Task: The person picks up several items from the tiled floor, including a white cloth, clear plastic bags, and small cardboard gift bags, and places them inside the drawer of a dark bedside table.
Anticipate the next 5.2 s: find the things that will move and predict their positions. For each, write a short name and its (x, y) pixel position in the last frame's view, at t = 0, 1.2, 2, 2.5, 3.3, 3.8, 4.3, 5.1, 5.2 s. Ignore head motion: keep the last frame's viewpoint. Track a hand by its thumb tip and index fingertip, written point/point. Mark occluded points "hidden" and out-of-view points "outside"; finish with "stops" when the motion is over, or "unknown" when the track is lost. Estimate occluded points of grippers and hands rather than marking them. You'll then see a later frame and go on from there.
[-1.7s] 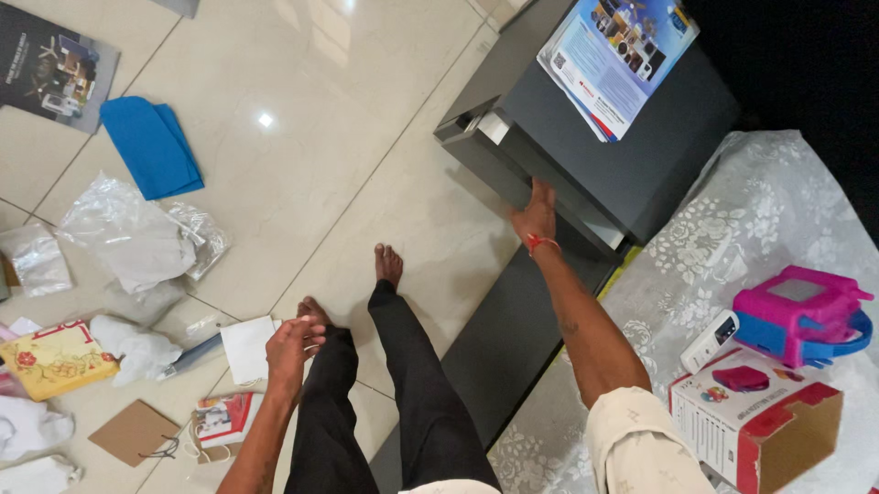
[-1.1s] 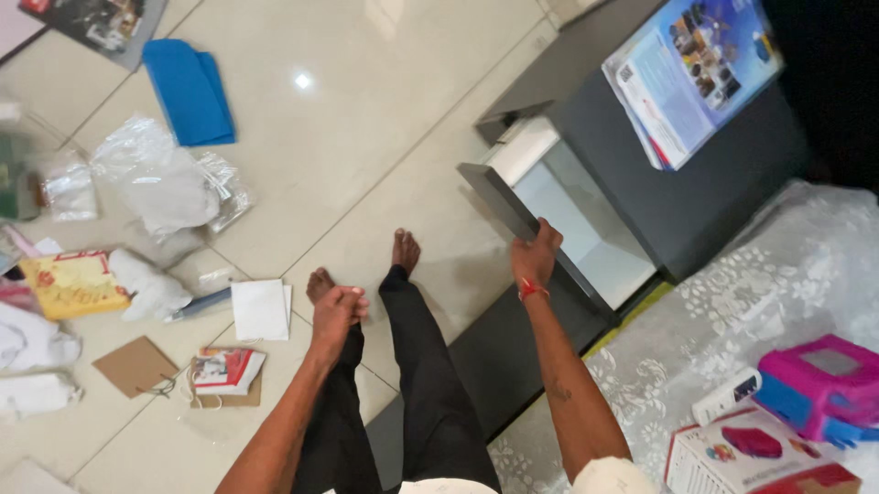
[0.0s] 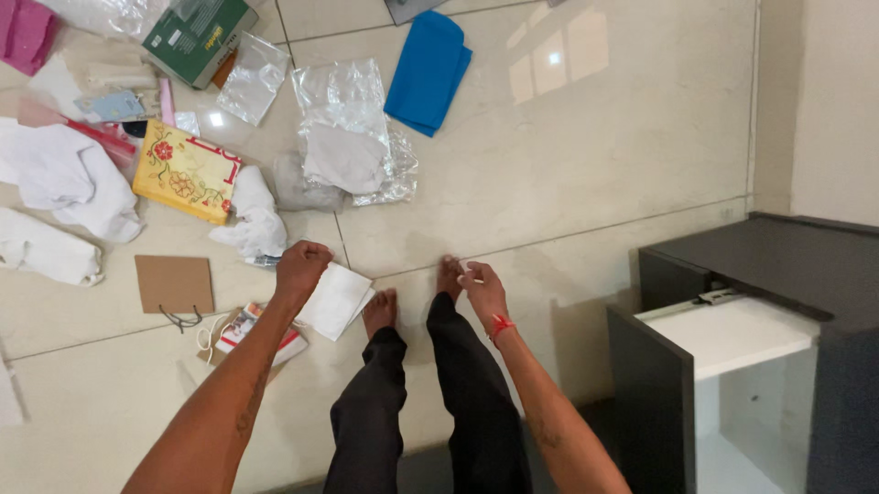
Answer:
folded white cloth: (345, 158) (371, 165) (519, 278) (690, 425) (630, 385) hidden hidden hidden hidden
small white paper gift bag: (334, 301) (334, 301) (334, 301) (334, 301) (334, 301) (334, 301) (356, 294) (371, 279) (381, 274)
left hand: (331, 253)/(325, 255) (340, 154)/(345, 147) (527, 298)/(533, 287) (714, 436)/(717, 424) (663, 396)/(671, 368) (545, 386)/(558, 373) (317, 315)/(314, 308) (335, 294)/(326, 295) (347, 285)/(347, 286)
right hand: (463, 279)/(470, 267) (401, 160)/(405, 153) (580, 339)/(581, 315) outside/(746, 481) (670, 423)/(668, 416) (595, 392)/(596, 378) (387, 292)/(394, 282) (395, 288)/(402, 282) (411, 287)/(415, 280)

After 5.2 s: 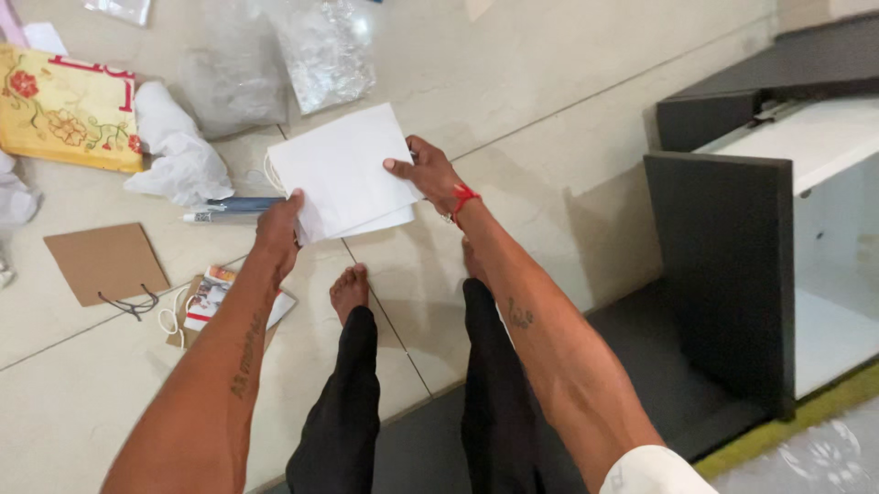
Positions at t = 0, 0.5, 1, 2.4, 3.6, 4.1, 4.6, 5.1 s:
small white paper gift bag: (345, 172) (526, 200) (763, 325) (708, 327) hidden hidden hidden hidden
crumpled white bag: (176, 148) (176, 148) (176, 148) (176, 148) (176, 148) (230, 170) (291, 181) (547, 225)
left hand: (300, 194)/(304, 201) (451, 201)/(452, 162) (756, 298)/(757, 268) (768, 306)/(709, 291) (226, 247)/(218, 248) (230, 201)/(242, 203) (309, 230)/(316, 239) (562, 301)/(544, 282)
right hand: (386, 164)/(391, 158) (585, 223)/(586, 204) (808, 367)/(808, 339) (716, 365)/(707, 367) (327, 218)/(331, 202) (259, 215)/(261, 184) (317, 237)/(317, 223) (536, 285)/(534, 273)

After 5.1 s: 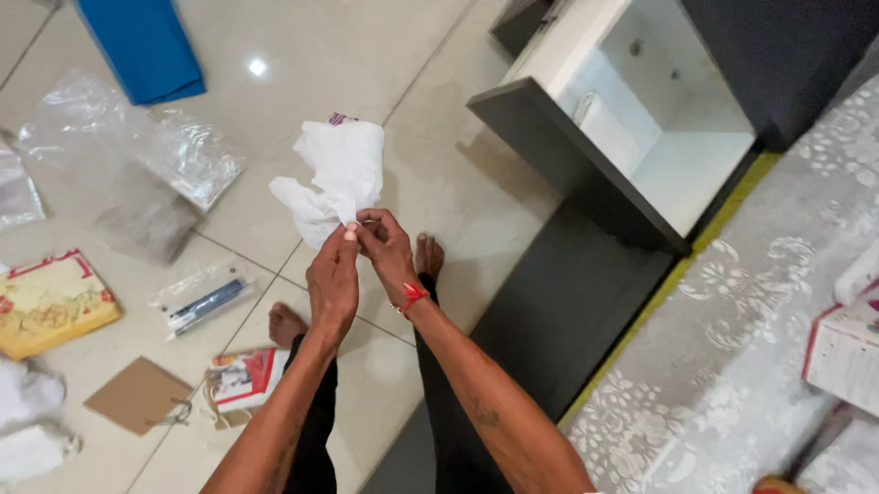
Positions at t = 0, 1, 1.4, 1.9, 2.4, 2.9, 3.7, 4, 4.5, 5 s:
crumpled white bag: (332, 178) (671, 76) (616, 67) stops
clear pouch with blue label: (206, 301) (206, 301) (206, 301) (206, 301) (206, 301) (206, 301) (253, 282) (251, 273) (295, 255) (420, 179)
left hand: (349, 232)/(351, 223) (742, 100)/(695, 102) (650, 69)/(618, 50) (652, 69)/(625, 48) (358, 193)/(348, 180) (202, 303)/(203, 308) (221, 314)/(228, 318) (220, 319)/(212, 313) (244, 304)/(231, 274) (347, 181)/(341, 164)
right hand: (356, 228)/(357, 218) (710, 116)/(692, 110) (627, 88)/(635, 68) (633, 92)/(640, 68) (366, 200)/(356, 176) (289, 267)/(293, 252) (302, 258)/(302, 258) (302, 261)/(301, 238) (357, 264)/(354, 229) (480, 210)/(490, 170)

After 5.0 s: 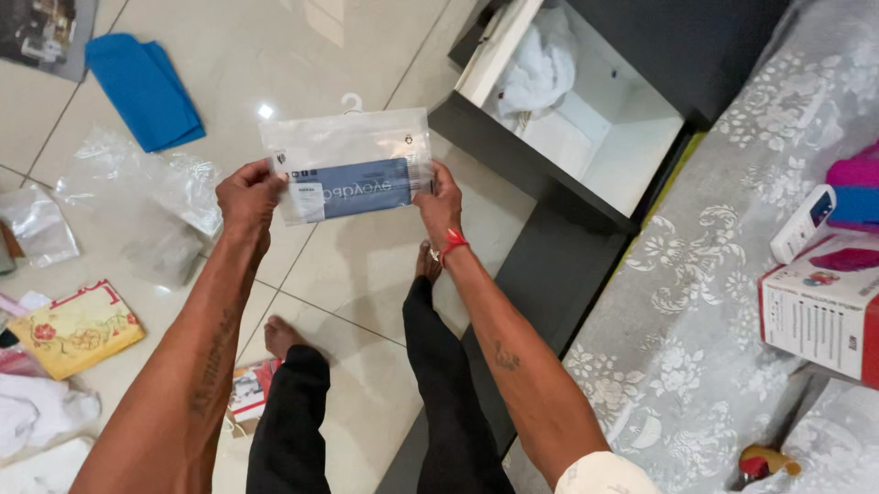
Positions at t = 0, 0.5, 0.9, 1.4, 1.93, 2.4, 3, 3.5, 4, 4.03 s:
clear pouch with blue label: (349, 169) (564, 127) (591, 137) (589, 129) (596, 144) stops
translucent grey plastic bag: (162, 250) (162, 250) (162, 250) (162, 250) (162, 250) (162, 250) (162, 250) (162, 250) (187, 256) (187, 255)
left hand: (284, 178)/(279, 165) (513, 104)/(515, 84) (551, 108)/(548, 91) (548, 110)/(547, 83) (532, 126)/(523, 92) (523, 144)/(511, 113) (278, 211)/(263, 200) (180, 293)/(170, 296) (192, 281)/(174, 272) (193, 281)/(180, 273)
right hand: (415, 197)/(421, 160) (594, 163)/(608, 147) (616, 175)/(630, 163) (610, 167)/(629, 154) (597, 170)/(621, 157) (553, 146)/(578, 118) (331, 163)/(335, 130) (234, 247)/(243, 231) (225, 264)/(229, 244) (224, 267)/(228, 249)

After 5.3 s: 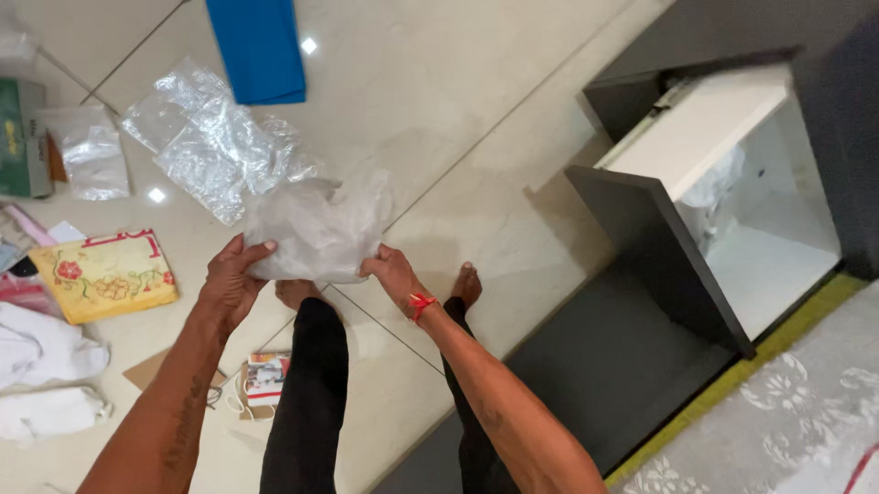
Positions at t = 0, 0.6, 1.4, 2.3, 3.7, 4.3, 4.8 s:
translucent grey plastic bag: (316, 231) (601, 243) (730, 223) stops
clear plastic bag: (220, 151) (220, 151) (220, 151) (220, 151) (271, 153) (275, 164) (232, 198)
left hand: (269, 245)/(269, 226) (585, 269)/(588, 238) (697, 240)/(703, 206) (637, 243)/(625, 212) (268, 203)/(251, 202) (268, 202)/(264, 201) (248, 249)/(236, 238)
right hand: (361, 266)/(362, 266) (647, 306)/(644, 277) (752, 291)/(753, 293) (661, 264)/(700, 233) (312, 153)/(324, 125) (310, 151)/(314, 152) (282, 185)/(278, 186)

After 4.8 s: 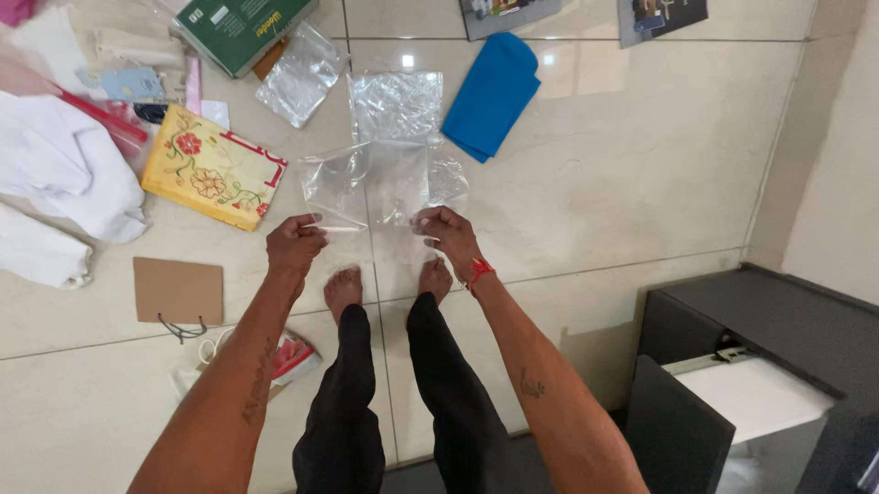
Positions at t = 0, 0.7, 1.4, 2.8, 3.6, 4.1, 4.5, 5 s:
clear plastic bag: (368, 195) (494, 252) outside outside outside outside outside hidden
left hand: (324, 240)/(317, 219) (396, 218)/(404, 208) (713, 465)/(719, 455) (711, 481)/(741, 460) outside/(723, 466) (644, 462)/(648, 418) (405, 395)/(393, 356) (205, 447)/(196, 422)
right hand: (425, 223)/(421, 221) (506, 320)/(502, 304) outside outside outside outside/(728, 485) (520, 426)/(540, 389) (302, 402)/(315, 366)

